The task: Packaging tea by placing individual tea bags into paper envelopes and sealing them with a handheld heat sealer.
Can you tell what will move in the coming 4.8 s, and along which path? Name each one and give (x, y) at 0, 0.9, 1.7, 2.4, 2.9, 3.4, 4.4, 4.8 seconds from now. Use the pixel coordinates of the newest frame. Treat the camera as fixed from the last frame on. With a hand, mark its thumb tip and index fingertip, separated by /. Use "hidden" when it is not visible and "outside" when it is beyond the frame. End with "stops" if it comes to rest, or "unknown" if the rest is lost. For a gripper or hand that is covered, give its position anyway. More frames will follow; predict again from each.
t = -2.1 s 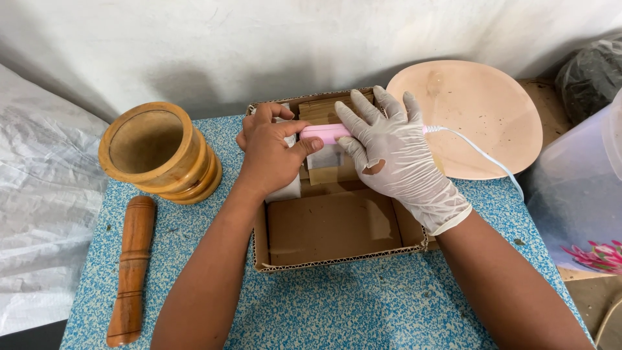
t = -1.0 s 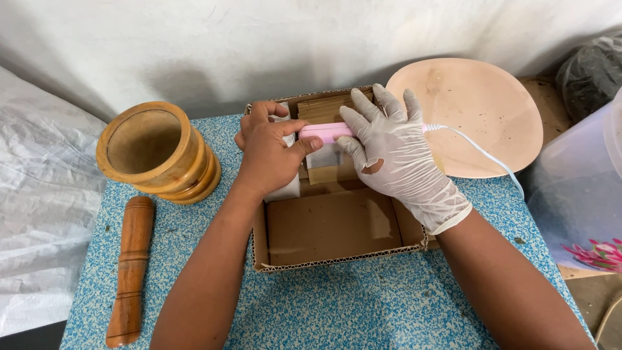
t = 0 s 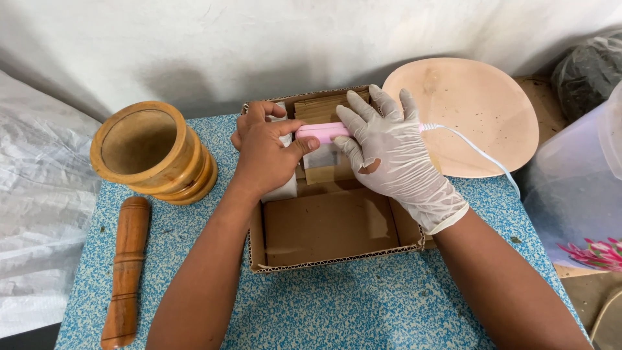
left hand: (318, 136)/(308, 127) (318, 137)/(308, 126) (318, 137)/(308, 126) (318, 139)/(308, 125) (321, 142)/(310, 129) (325, 144)/(311, 129) stops
right hand: (337, 142)/(342, 112) (337, 142)/(343, 111) (337, 142)/(342, 110) (338, 141)/(343, 112) (337, 143)/(352, 126) (340, 141)/(331, 111) (340, 142)/(329, 115) (340, 143)/(332, 118)

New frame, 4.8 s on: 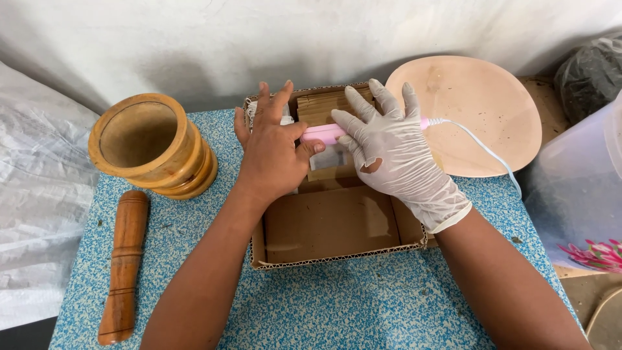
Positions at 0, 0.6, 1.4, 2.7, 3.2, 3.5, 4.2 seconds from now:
pink handheld heat sealer: (358, 130) (356, 131) (358, 130) (531, 144) (552, 203) (536, 207) (550, 201)
brown paper envelope: hidden hidden hidden (434, 212) (434, 212) (434, 212) (424, 199)
left hand: (327, 146)/(310, 132) (327, 146)/(310, 130) (328, 145)/(309, 127) (460, 160)/(479, 106) (479, 188)/(484, 169) (479, 185)/(479, 176) (428, 174)/(429, 148)
right hand: (342, 141)/(335, 115) (343, 141)/(333, 116) (340, 139)/(344, 121) (468, 163)/(499, 123) (492, 208)/(533, 191) (480, 212)/(520, 190) (454, 200)/(466, 181)

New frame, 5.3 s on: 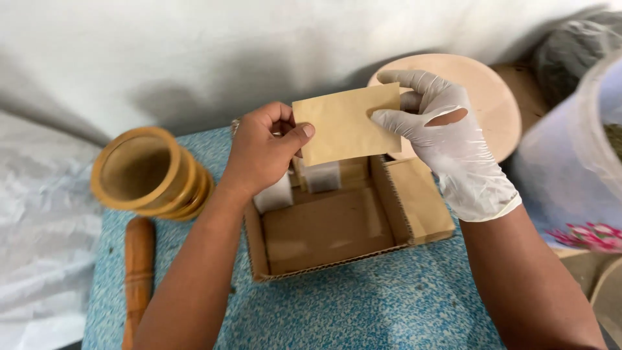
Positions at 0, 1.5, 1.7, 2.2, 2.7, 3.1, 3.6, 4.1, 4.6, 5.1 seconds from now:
brown paper envelope: (347, 123) (293, 147) (296, 151) (302, 152) (300, 149) (300, 150) (297, 148) (297, 153) stops
left hand: (310, 126)/(300, 135) (325, 174)/(276, 105) (320, 180)/(281, 108) (321, 182)/(291, 114) (323, 183)/(299, 104) (318, 182)/(317, 139) (318, 179)/(312, 137) (318, 174)/(303, 129) (321, 173)/(311, 129) (320, 171)/(311, 126)
right hand: (378, 116)/(379, 78) (318, 159)/(303, 137) (325, 154)/(313, 144) (324, 159)/(321, 150) (319, 152)/(316, 125) (320, 151)/(318, 124) (317, 147)/(320, 109) (319, 154)/(319, 106) (329, 152)/(306, 117) (320, 155)/(311, 108)

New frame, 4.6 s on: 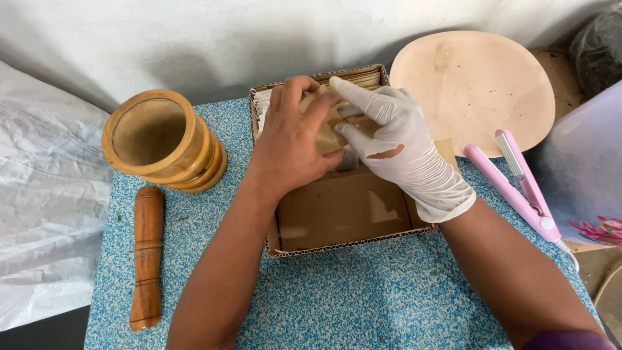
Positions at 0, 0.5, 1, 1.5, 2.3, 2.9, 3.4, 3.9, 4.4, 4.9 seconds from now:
brown paper envelope: (321, 124) (320, 125) (316, 122) (315, 125) (324, 130) (333, 136) (328, 121) (326, 120) (330, 124) (323, 108)
left hand: (343, 147)/(338, 97) (343, 145)/(338, 94) (343, 145)/(330, 84) (342, 142)/(332, 95) (340, 153)/(344, 97) (356, 171)/(350, 94) (345, 163)/(324, 81) (342, 161)/(321, 83) (347, 170)/(327, 85) (331, 153)/(308, 81)
right hand: (354, 124)/(334, 84) (346, 126)/(339, 75) (344, 124)/(340, 67) (371, 119)/(337, 89) (361, 123)/(335, 86) (352, 125)/(347, 74) (354, 111)/(354, 71) (353, 110)/(358, 69) (351, 112)/(348, 77) (346, 115)/(367, 63)

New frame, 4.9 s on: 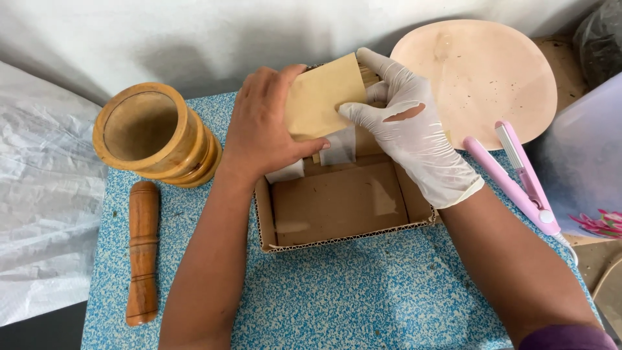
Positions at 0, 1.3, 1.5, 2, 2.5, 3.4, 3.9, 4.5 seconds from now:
brown paper envelope: (319, 99) (309, 116) stops
left hand: (328, 146)/(303, 72) (314, 167)/(303, 84) (327, 164)/(317, 79) (325, 164)/(313, 89) (335, 166)/(320, 83) (343, 154)/(310, 87) (350, 160)/(313, 83) (345, 160)/(314, 86)
right hand: (342, 106)/(363, 52) (348, 120)/(379, 9) (362, 118)/(365, 20) (354, 120)/(363, 17) (351, 123)/(360, 26) (354, 107)/(346, 92) (362, 126)/(353, 121) (364, 126)/(336, 98)

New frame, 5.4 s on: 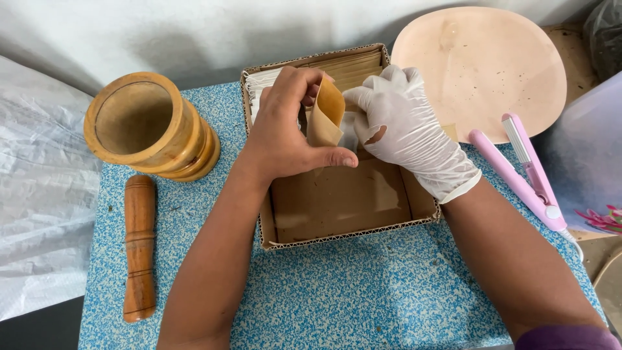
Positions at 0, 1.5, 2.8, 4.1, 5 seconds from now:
white tea bag: (350, 131) (353, 69) (331, 78) (329, 82) (321, 86)
left hand: (356, 164)/(328, 86) (359, 159)/(316, 94) (360, 160)/(317, 95) (359, 154)/(316, 91) (360, 152)/(314, 84)
right hand: (364, 115)/(360, 115) (369, 76)/(377, 34) (345, 105)/(348, 49) (338, 98)/(340, 48) (344, 108)/(336, 53)

